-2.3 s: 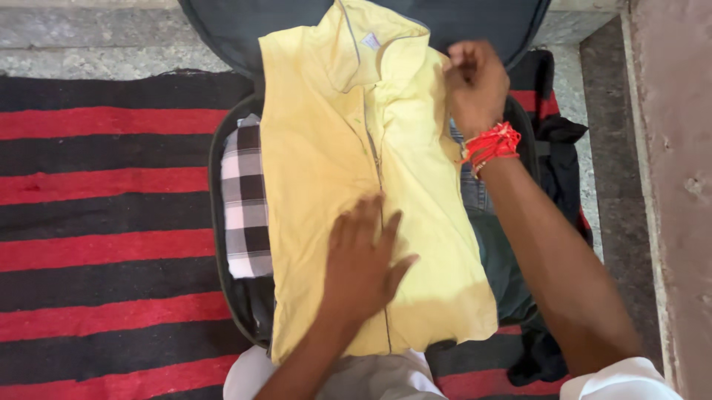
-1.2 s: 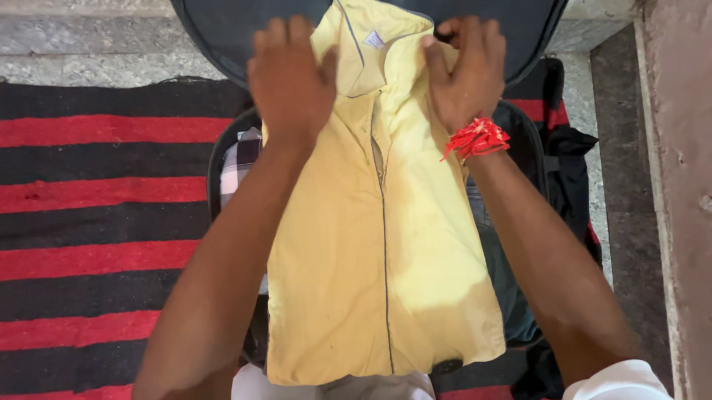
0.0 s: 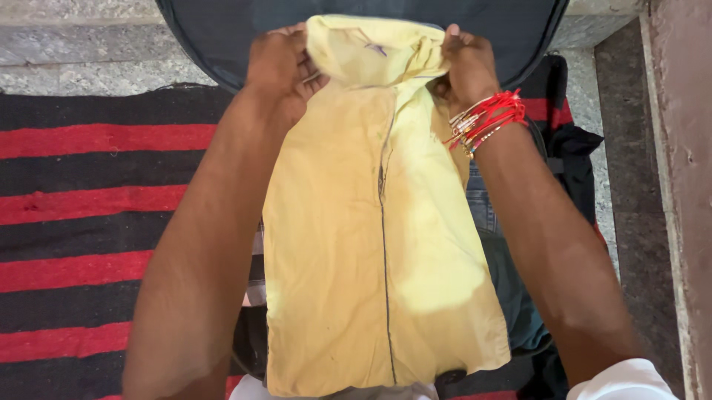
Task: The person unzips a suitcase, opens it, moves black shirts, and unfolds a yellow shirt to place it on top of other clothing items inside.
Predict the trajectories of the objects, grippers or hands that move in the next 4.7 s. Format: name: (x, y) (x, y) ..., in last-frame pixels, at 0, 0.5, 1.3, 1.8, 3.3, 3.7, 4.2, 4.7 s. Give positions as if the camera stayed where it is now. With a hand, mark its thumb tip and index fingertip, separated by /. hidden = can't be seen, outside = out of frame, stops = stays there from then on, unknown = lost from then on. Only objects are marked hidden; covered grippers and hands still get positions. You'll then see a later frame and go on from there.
yellow sleeveless shirt: (378, 211) (375, 211) (376, 212) (364, 240) (388, 337) (374, 187) (375, 204) (379, 209)
left hand: (305, 33)/(318, 30) (302, 29)/(309, 35) (290, 177)/(251, 142) (326, 293)/(279, 257) (136, 359)/(171, 290) (236, 51)/(186, 12) (369, 357)/(334, 313) (393, 363)/(409, 339)
right hand: (445, 27)/(434, 44) (444, 31)/(428, 40) (448, 95)/(458, 91) (284, 149)/(305, 113) (708, 250)/(669, 173) (496, 33)/outside (436, 266)/(442, 264) (434, 308)/(422, 294)

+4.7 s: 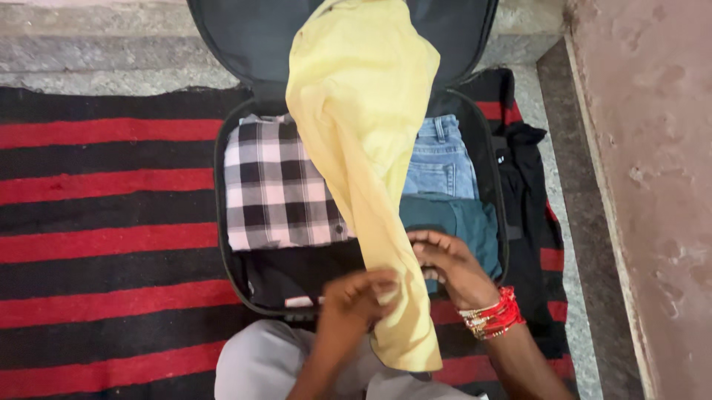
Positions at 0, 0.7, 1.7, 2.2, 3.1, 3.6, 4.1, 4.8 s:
yellow sleeveless shirt: (365, 167) (369, 180) (358, 190) (353, 191) (365, 170) (357, 158) (354, 148) (357, 161)
left hand: (381, 295)/(394, 276) (380, 275)/(383, 257) (277, 288)/(253, 271) (279, 306)/(248, 279) (303, 44)/(301, 49) (289, 17)/(278, 20) (283, 54)/(253, 22) (302, 275)/(255, 245)
right hand: (414, 249)/(404, 243) (409, 260)/(395, 257) (491, 235)/(468, 230) (453, 288)/(453, 292) (429, 66)/(425, 56) (430, 31)/(427, 25) unknown

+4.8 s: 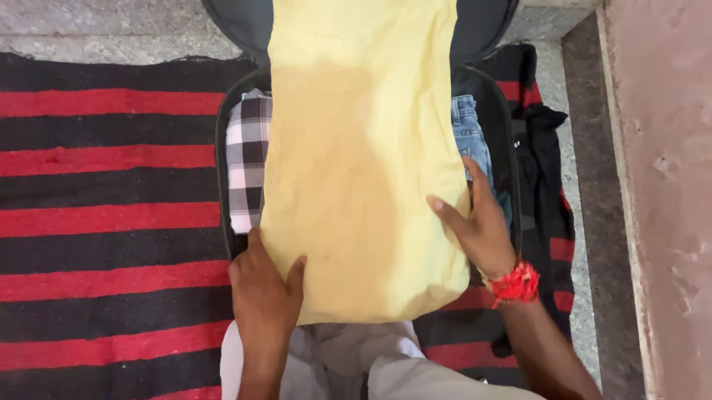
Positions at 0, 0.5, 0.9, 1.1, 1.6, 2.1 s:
yellow sleeveless shirt: (363, 144) (359, 153) (364, 151) (362, 147) (362, 156) (369, 166)
left hand: (300, 260)/(253, 228) (285, 281)/(249, 244) (289, 284)/(258, 247) (301, 289)/(265, 249) (299, 289)/(264, 253) (284, 310)/(275, 274)
right hand: (433, 202)/(457, 160) (442, 260)/(463, 220) (439, 267)/(458, 231) (431, 266)/(438, 244) (427, 269)/(440, 248) (446, 284)/(438, 270)

